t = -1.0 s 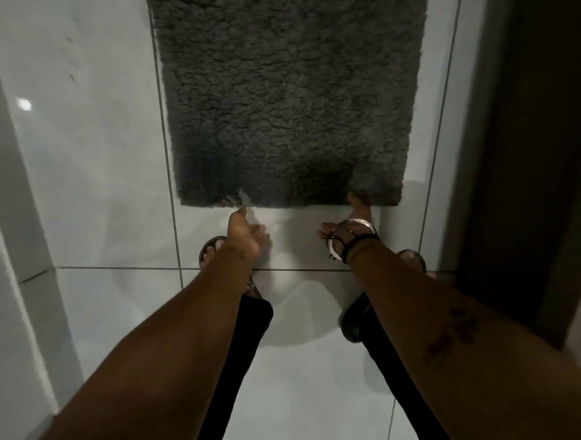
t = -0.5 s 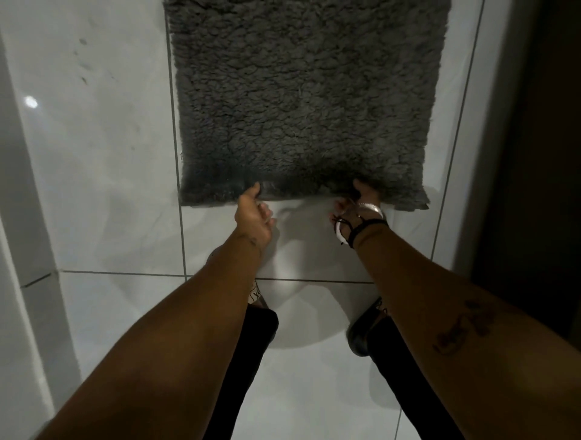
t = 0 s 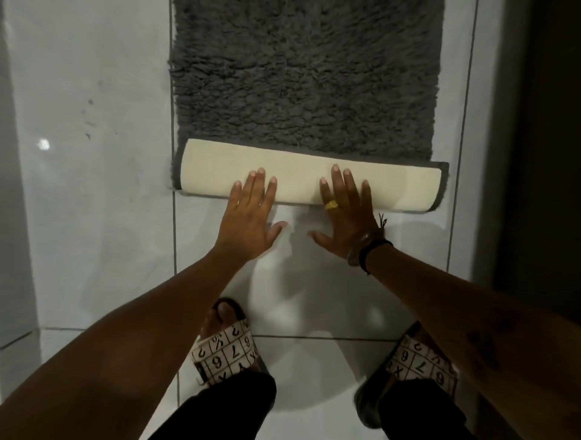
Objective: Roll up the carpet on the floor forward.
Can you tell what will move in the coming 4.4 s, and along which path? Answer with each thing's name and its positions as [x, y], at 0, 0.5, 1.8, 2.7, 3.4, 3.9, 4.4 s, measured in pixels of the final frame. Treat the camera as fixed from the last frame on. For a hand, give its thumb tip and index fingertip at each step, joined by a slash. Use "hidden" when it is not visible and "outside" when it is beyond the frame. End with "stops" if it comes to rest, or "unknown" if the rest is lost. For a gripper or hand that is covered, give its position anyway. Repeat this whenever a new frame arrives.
gray shaggy carpet with cream backing: [309, 122] [301, 79] [310, 33] outside outside outside outside
left hand: [283, 223]/[269, 180] [286, 139]/[255, 115] [281, 43]/[262, 43] outside outside outside outside
right hand: [313, 231]/[326, 179] [313, 124]/[330, 92] [296, 88]/[314, 45] outside outside outside outside

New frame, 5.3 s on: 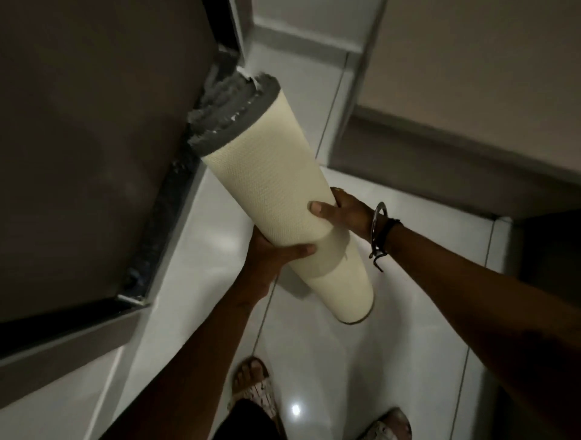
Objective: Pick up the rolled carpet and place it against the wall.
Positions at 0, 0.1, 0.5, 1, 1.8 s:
gray shaggy carpet with cream backing: [286, 195] [256, 135] outside outside outside
left hand: [313, 245]/[284, 201] [289, 207]/[260, 150] [248, 28]/outside [285, 0]/outside outside
right hand: [303, 200]/[297, 197] [276, 147]/[275, 147] outside outside outside

